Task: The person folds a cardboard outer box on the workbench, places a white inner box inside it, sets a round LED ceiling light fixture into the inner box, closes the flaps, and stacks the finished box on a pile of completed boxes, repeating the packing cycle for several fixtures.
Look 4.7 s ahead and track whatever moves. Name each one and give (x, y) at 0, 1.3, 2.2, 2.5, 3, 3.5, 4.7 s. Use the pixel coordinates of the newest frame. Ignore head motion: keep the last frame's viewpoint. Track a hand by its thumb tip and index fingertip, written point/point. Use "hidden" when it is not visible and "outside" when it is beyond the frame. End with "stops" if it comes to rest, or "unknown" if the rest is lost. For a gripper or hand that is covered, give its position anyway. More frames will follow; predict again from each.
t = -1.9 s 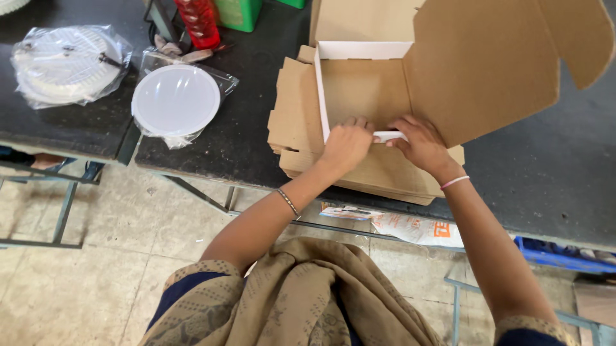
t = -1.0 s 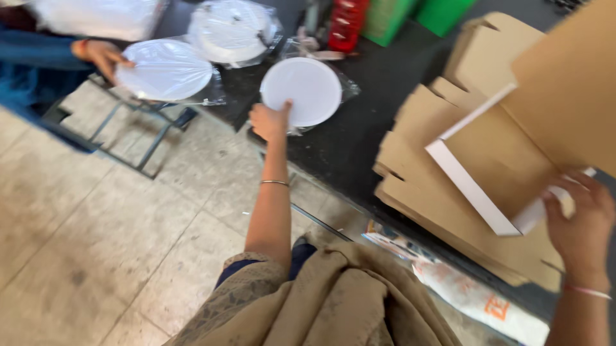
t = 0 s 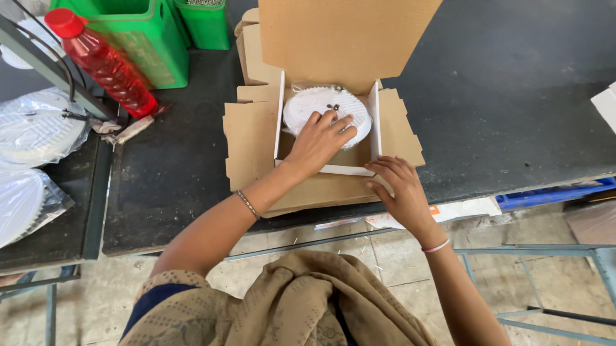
white and brown cardboard mailer box: (329, 120) (338, 125) (345, 111) (342, 82) stops
left hand: (342, 142)/(347, 136) (278, 139)/(286, 119) (286, 114)/(267, 64) (295, 45)/(279, 33) (287, 12)/(265, 23) (291, 0)/(282, 15) (293, 84)/(284, 44)
right hand: (369, 183)/(368, 166) (403, 138)/(392, 119) (421, 117)/(425, 79) (424, 59)/(432, 36) (435, 31)/(436, 26) (429, 31)/(429, 22) (408, 87)/(418, 57)

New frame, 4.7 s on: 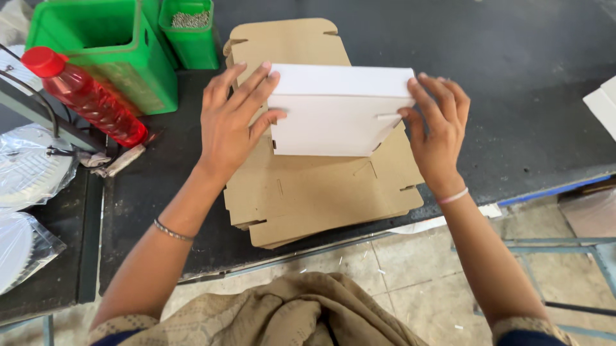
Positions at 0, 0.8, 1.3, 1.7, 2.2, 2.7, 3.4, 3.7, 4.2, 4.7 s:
white and brown cardboard mailer box: (335, 108) (339, 109) (518, 107) outside outside outside hidden hidden hidden hidden
left hand: (285, 111)/(274, 73) (300, 124)/(277, 65) (455, 127)/(490, 92) outside outside outside (582, 103)/outside (269, 178)/(237, 164) (245, 205)/(219, 195) (250, 204)/(225, 195)
right hand: (402, 106)/(412, 77) (384, 259)/(376, 240) (430, 291)/(419, 273) (517, 298)/(510, 283) (504, 292)/(498, 282) (500, 298)/(492, 286) (482, 265)/(468, 252) (437, 199)/(437, 178) (357, 208)/(359, 196) (409, 165)/(424, 153)

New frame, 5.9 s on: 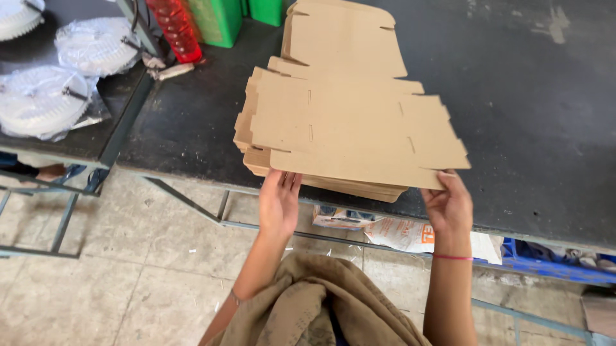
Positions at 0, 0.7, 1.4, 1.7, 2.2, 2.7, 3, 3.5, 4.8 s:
white and brown cardboard mailer box: (354, 120) (336, 124) (335, 125) (331, 127) (330, 126) (322, 122) (322, 122) (322, 120) (344, 126)
left hand: (267, 166)/(275, 154) (290, 153)/(288, 123) (294, 71)/(293, 84) (305, 88)/(299, 69) (317, 83)/(316, 82) (251, 60)/(265, 65) (249, 176)/(249, 160) (279, 171)/(289, 150) (311, 56)/(314, 66)
right hand: (442, 173)/(440, 159) (377, 162)/(385, 132) (396, 100)/(389, 104) (374, 113)/(392, 98) (358, 94)/(364, 91) (439, 105)/(412, 107) (377, 200)/(379, 191) (314, 201)/(316, 182) (344, 165)/(338, 161)

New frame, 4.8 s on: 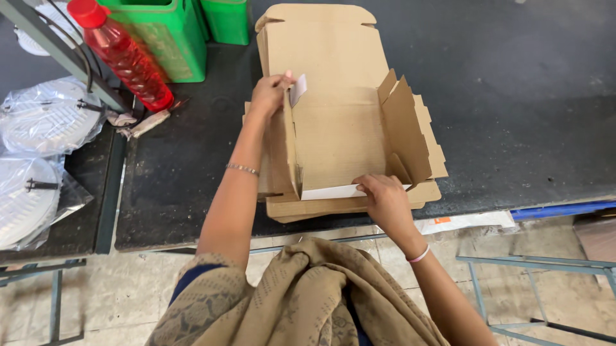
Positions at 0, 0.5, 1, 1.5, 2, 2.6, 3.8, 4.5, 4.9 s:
white and brown cardboard mailer box: (345, 139) (343, 139) (346, 143) (347, 143) (348, 145) (349, 140) (350, 139) (367, 124) (371, 121)
left hand: (292, 74)/(297, 82) (278, 81)/(294, 93) (276, 78)/(283, 77) (270, 78)/(281, 98) (272, 80)/(283, 95) (280, 83)/(296, 99) (300, 117)/(280, 97) (311, 150)/(293, 140) (354, 172)/(345, 150)
right hand: (363, 187)/(357, 184) (362, 188)/(357, 185) (402, 107)/(402, 97) (397, 78)/(399, 84) (374, 95)/(383, 83) (354, 191)/(353, 189) (347, 191)/(352, 186) (360, 180)/(360, 168) (365, 177)/(370, 169)

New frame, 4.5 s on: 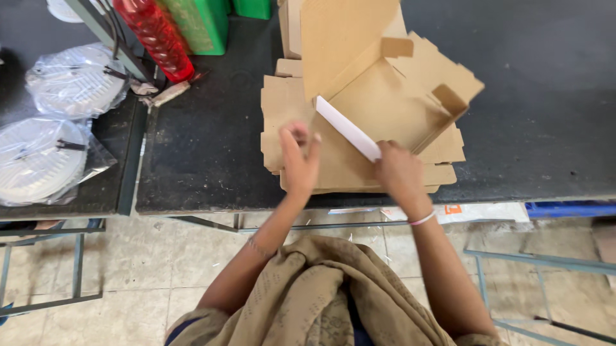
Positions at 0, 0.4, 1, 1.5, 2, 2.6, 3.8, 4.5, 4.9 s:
white and brown cardboard mailer box: (385, 106) (389, 103) (351, 110) (335, 94) (326, 95) (321, 89) (323, 88) hidden hidden
round white LED light in plastic bag: hidden hidden hidden hidden hidden hidden outside outside (35, 133)
left hand: (326, 128)/(309, 117) (368, 153)/(360, 131) (333, 95)/(336, 79) (331, 150)/(334, 145) (367, 169)/(334, 147) (357, 155)/(337, 147) (349, 131)/(337, 132) (256, 129)/(235, 103) (15, 155)/(22, 184)
right hand: (374, 161)/(375, 149) (379, 159)/(384, 151) (431, 127)/(439, 116) (425, 161)/(414, 144) (417, 155)/(399, 144) (408, 112)/(382, 108) (361, 129)/(358, 113) unknown

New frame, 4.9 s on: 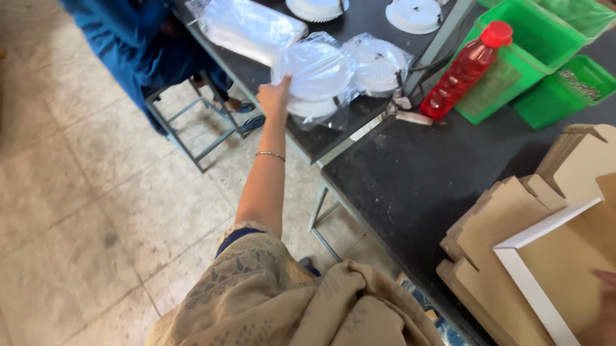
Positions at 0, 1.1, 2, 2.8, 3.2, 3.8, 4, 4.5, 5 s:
white and brown cardboard mailer box: hidden (585, 288) (582, 282) (579, 286) outside outside outside outside outside
round white LED light in plastic bag: (314, 69) outside (571, 280) hidden hidden hidden hidden hidden hidden
left hand: (293, 72)/(273, 87) (571, 199)/(588, 182) outside (488, 271)/(541, 244) (558, 259)/(602, 213) outside outside outside outside

